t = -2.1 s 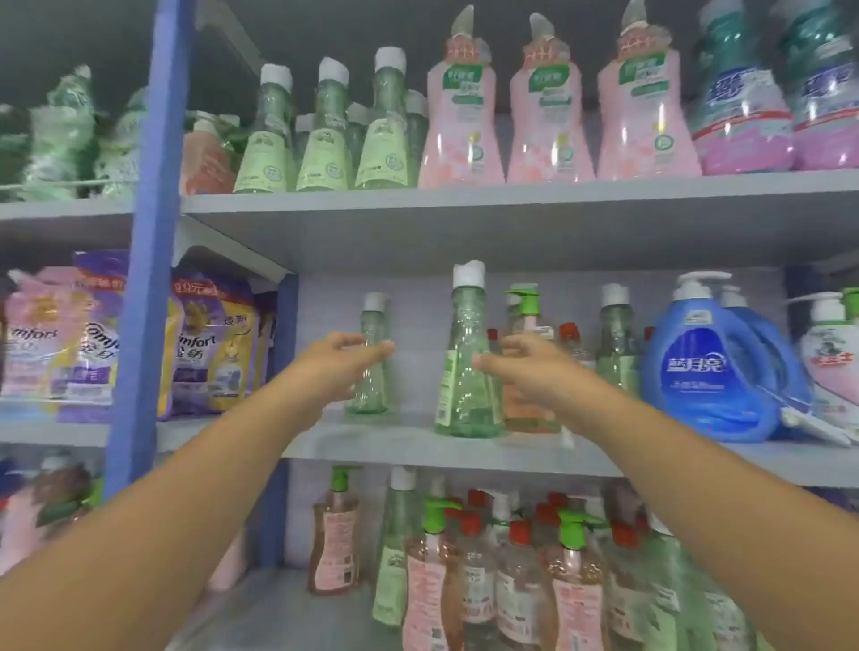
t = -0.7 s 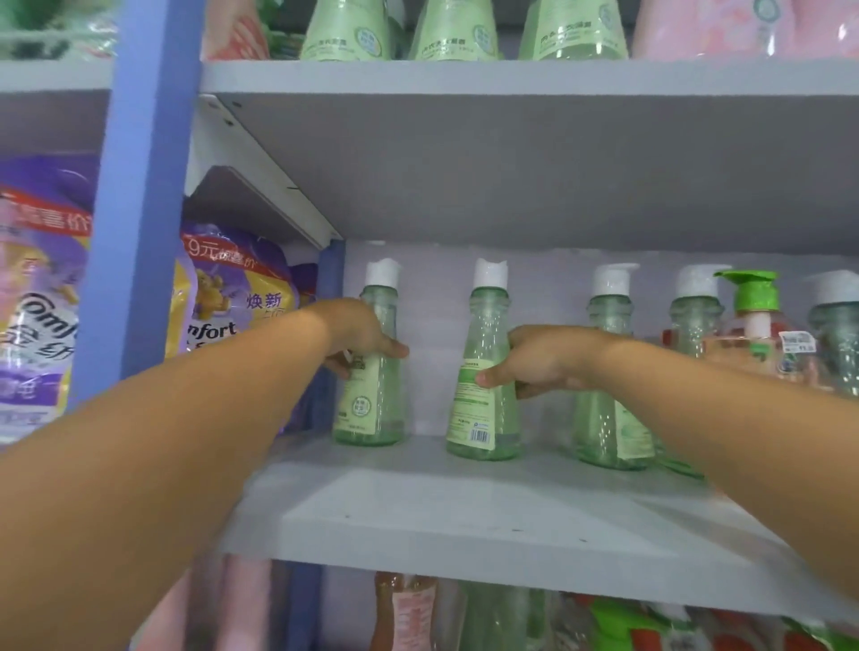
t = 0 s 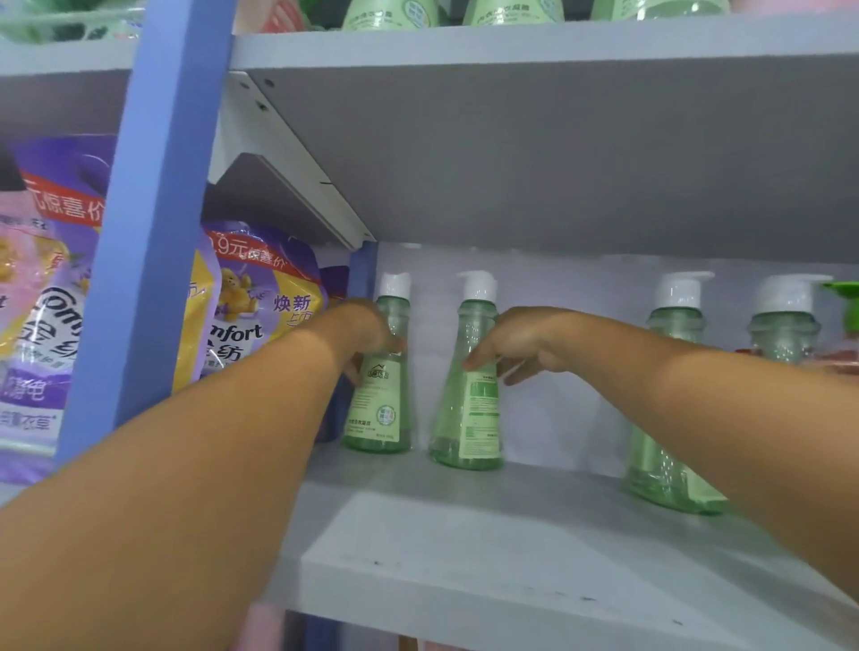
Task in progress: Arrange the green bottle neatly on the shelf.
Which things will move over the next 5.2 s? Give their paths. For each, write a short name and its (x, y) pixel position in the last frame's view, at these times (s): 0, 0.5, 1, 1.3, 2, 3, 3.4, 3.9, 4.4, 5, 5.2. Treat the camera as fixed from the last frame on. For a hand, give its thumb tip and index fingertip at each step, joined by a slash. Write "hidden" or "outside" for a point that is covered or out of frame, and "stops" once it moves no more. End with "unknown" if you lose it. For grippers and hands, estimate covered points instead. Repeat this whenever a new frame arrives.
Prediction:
green conical pump bottle: (383, 376) (382, 377) (382, 375) (382, 375) (397, 366) stops
green conical pump bottle: (471, 385) (452, 384) (452, 382) (452, 383) (457, 376) stops
green conical pump bottle: (678, 407) (678, 407) (678, 407) (678, 407) (678, 407) (600, 402) (587, 402) (384, 379) (375, 378) stops
green conical pump bottle: (784, 352) (784, 352) (784, 352) (784, 352) (784, 352) (810, 422) (777, 421) (564, 398) (525, 391) stops
peach soap bottle with green pump: (843, 362) hidden hidden hidden outside outside stops
left hand: (408, 352)/(382, 347) (409, 349)/(384, 350) (410, 351)/(376, 347) (407, 350)/(379, 348) (695, 342)/(621, 341) (647, 376)/(611, 374) (632, 378)/(588, 361) (459, 359)/(386, 344) (410, 361)/(374, 359) (420, 329)/(377, 320) (410, 332)/(377, 319)
right hand: (465, 370)/(469, 355) (436, 354)/(449, 353) (436, 358)/(446, 357) (443, 361)/(446, 357) outside (773, 362)/(801, 370) (724, 386)/(746, 384) (550, 370)/(551, 362) (509, 373)/(524, 362) (512, 371)/(523, 372) (516, 365)/(522, 368)

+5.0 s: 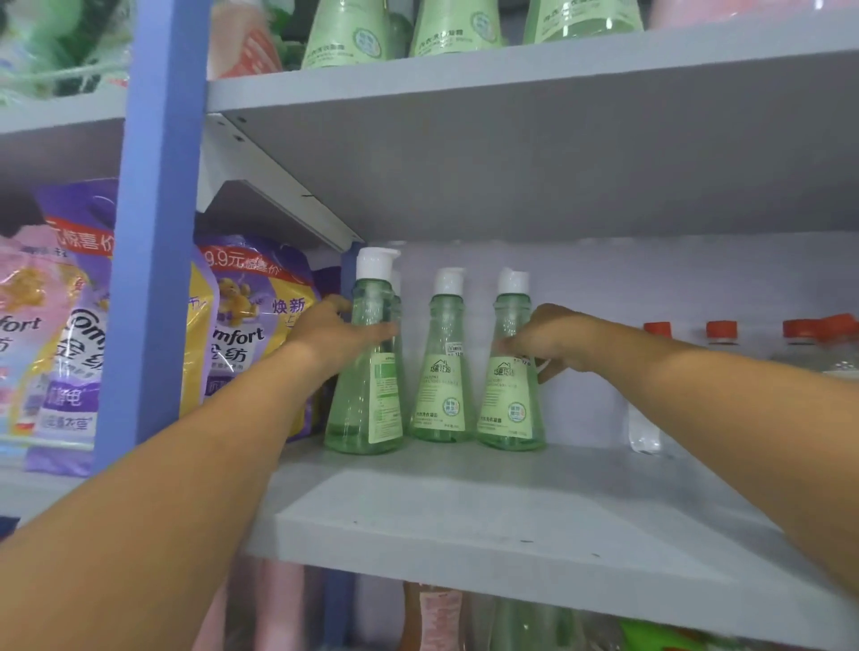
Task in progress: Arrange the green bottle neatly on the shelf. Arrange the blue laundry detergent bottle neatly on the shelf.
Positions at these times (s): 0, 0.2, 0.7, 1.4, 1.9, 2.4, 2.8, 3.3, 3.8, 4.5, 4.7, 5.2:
green conical pump bottle: (368, 366) (367, 363) (353, 364) (353, 363) (352, 362) (362, 347) stops
left hand: (403, 318)/(367, 312) (395, 322)/(367, 312) (371, 304)/(366, 321) (375, 316)/(361, 307) (372, 312)/(344, 305) (508, 267)/(448, 279) outside outside outside outside outside unknown
right hand: (495, 351)/(507, 351) (500, 345)/(507, 347) (498, 344)/(504, 346) (503, 348)/(504, 349) (501, 347)/(506, 348) (712, 297)/(699, 310) outside outside outside outside outside unknown

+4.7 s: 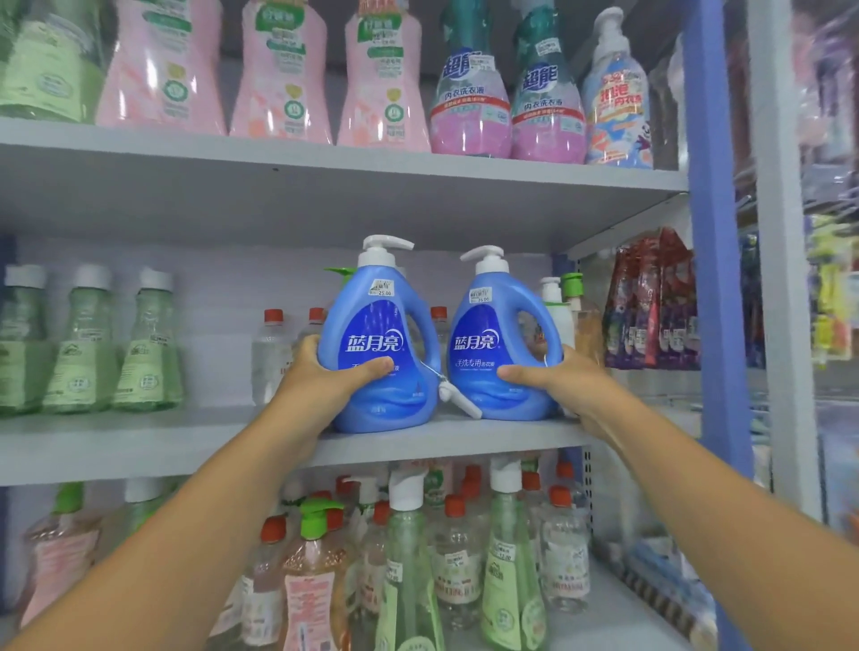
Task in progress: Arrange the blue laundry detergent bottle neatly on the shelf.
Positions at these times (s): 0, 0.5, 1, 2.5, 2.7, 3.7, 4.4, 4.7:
blue pump detergent bottle: (380, 348) (271, 357) hidden outside outside outside stops
blue pump detergent bottle: (503, 345) (508, 346) outside outside outside outside stops
left hand: (395, 359)/(349, 343) (285, 378)/(237, 345) unknown
right hand: (493, 371)/(508, 356) (507, 383)/(513, 357) outside outside outside outside outside outside

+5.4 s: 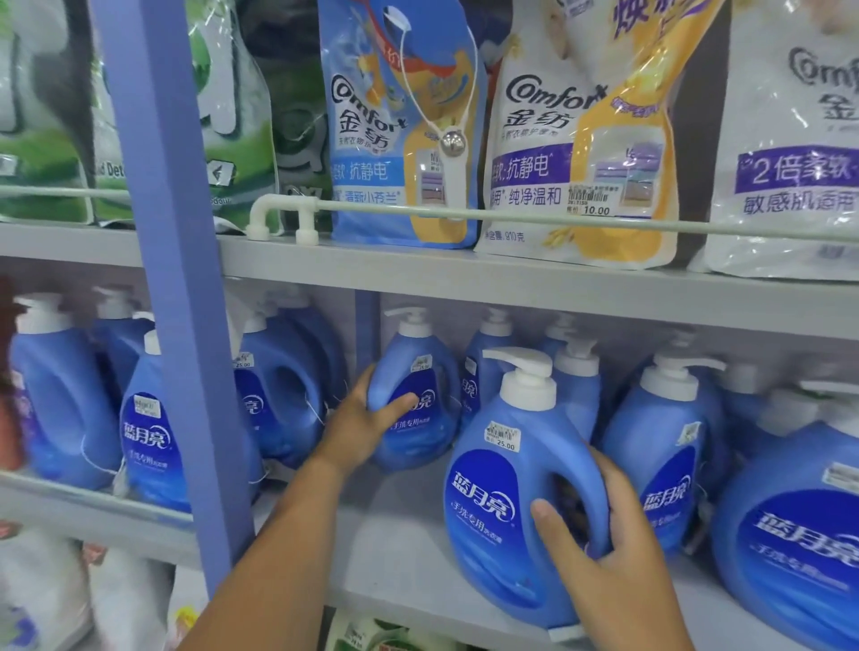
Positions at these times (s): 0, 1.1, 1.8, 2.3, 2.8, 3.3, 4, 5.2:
blue pump detergent bottle: (523, 503) (410, 427) (403, 387) (410, 386) (388, 356) (388, 356) hidden hidden
blue pump detergent bottle: (415, 400) (369, 331) (369, 331) hidden hidden hidden hidden hidden
blue pump detergent bottle: (577, 400) (577, 400) (577, 400) (577, 400) (543, 455) (544, 451) (428, 497) (375, 450)
blue pump detergent bottle: (486, 369) (486, 369) (490, 401) (463, 471) (421, 450) (406, 429) (427, 385) (427, 385)
blue pump detergent bottle: (553, 352) (553, 352) (553, 352) (553, 352) (553, 352) (553, 352) (553, 352) (561, 396)
left hand: (416, 397)/(397, 369) (417, 460)/(365, 382) (430, 415)/(354, 362) (410, 399)/(375, 366) (426, 455)/(388, 392) (399, 430)/(373, 386) (460, 514)/(408, 418) (398, 486)/(322, 406)
right hand: (528, 518)/(549, 454) (426, 451)/(430, 402) (474, 372)/(512, 336) (452, 431)/(467, 387) (554, 383)/(551, 359) (550, 357)/(561, 354) (418, 400)/(462, 405) (513, 350)/(533, 357)

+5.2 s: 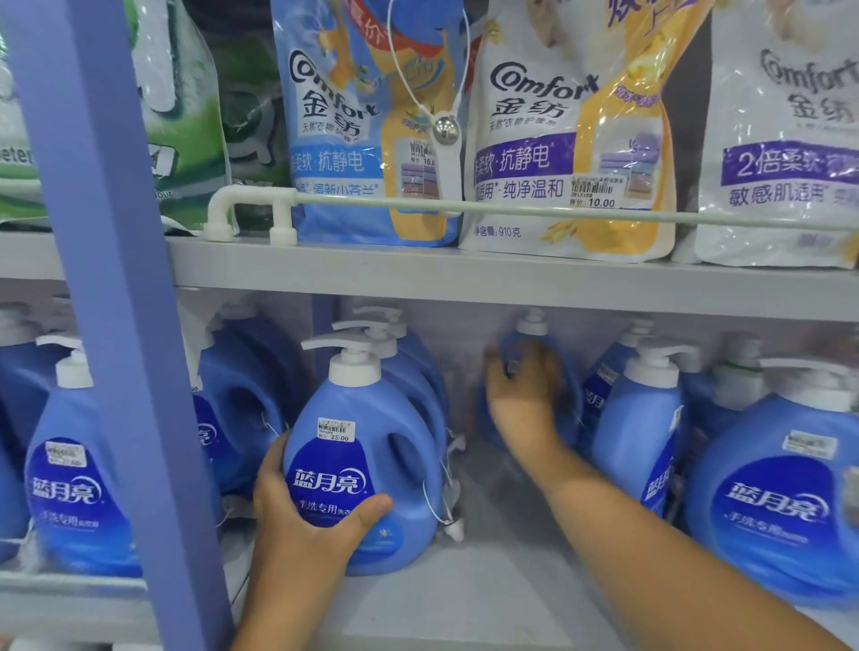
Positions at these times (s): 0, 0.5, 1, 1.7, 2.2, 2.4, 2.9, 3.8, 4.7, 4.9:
blue pump detergent bottle: (639, 442) (639, 442) (639, 442) (603, 460) (511, 402) (472, 373) stops
blue pump detergent bottle: (781, 494) (781, 494) (781, 494) (801, 501) (651, 481) (592, 461) (517, 436) (510, 439) (480, 387) (480, 387)
blue pump detergent bottle: (532, 389) (484, 391) (507, 374) (507, 374) (507, 374) (507, 374) hidden hidden hidden hidden
blue pump detergent bottle: (608, 383) (608, 383) (608, 383) (608, 383) (608, 383) (608, 383) (608, 383) (608, 383) (634, 415) (640, 417)
left hand: (389, 505)/(295, 427) (387, 506)/(298, 433) (402, 514)/(324, 445) (619, 473)/(575, 393) (499, 402)/(493, 364) (408, 410)/(417, 381) (338, 464)/(301, 429) (339, 461)/(310, 434) (336, 458)/(312, 434) (343, 456)/(318, 436)
right hand: (491, 348)/(508, 353) (462, 346)/(488, 336) (550, 402)/(543, 392) (759, 465)/(788, 409) (616, 444)/(645, 387) (577, 445)/(593, 398) (523, 431)/(523, 412) (521, 433)/(519, 422) (612, 361)/(648, 351) (615, 368)/(649, 368)

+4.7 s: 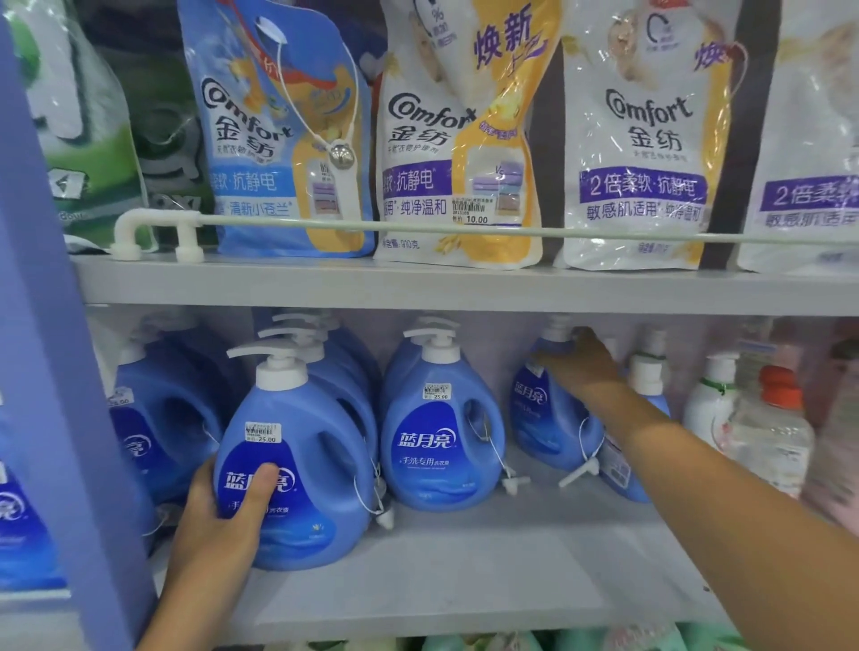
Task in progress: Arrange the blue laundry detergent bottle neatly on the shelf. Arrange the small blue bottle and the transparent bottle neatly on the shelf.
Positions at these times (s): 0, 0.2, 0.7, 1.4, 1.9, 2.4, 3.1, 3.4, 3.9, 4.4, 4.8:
blue pump detergent bottle: (554, 403) (559, 404) (529, 485) (445, 470) (449, 463) (451, 469) (443, 466) stops
small blue bottle with white cap: (636, 432) (636, 432) (636, 432) (636, 432) (636, 432) (636, 432) (636, 432) (636, 432) (636, 432) (640, 430) (610, 454)
left hand: (269, 459)/(246, 438) (275, 457)/(252, 439) (276, 463)/(234, 433) (279, 466)/(239, 438) (221, 436)/(225, 436) (203, 446)/(216, 452) (205, 449)/(234, 454) (275, 459)/(241, 442) (372, 505)/(299, 453) (660, 483)/(648, 457) (627, 485)/(596, 459)
right hand: (534, 355)/(567, 345) (536, 362)/(567, 360) (523, 441)/(528, 404) (421, 473)/(485, 402) (526, 392)/(549, 377) (484, 354)/(442, 389) (497, 397)/(464, 431) (446, 470)/(476, 423) (600, 439)/(622, 418) (616, 436)/(625, 409) (643, 401)/(612, 417)

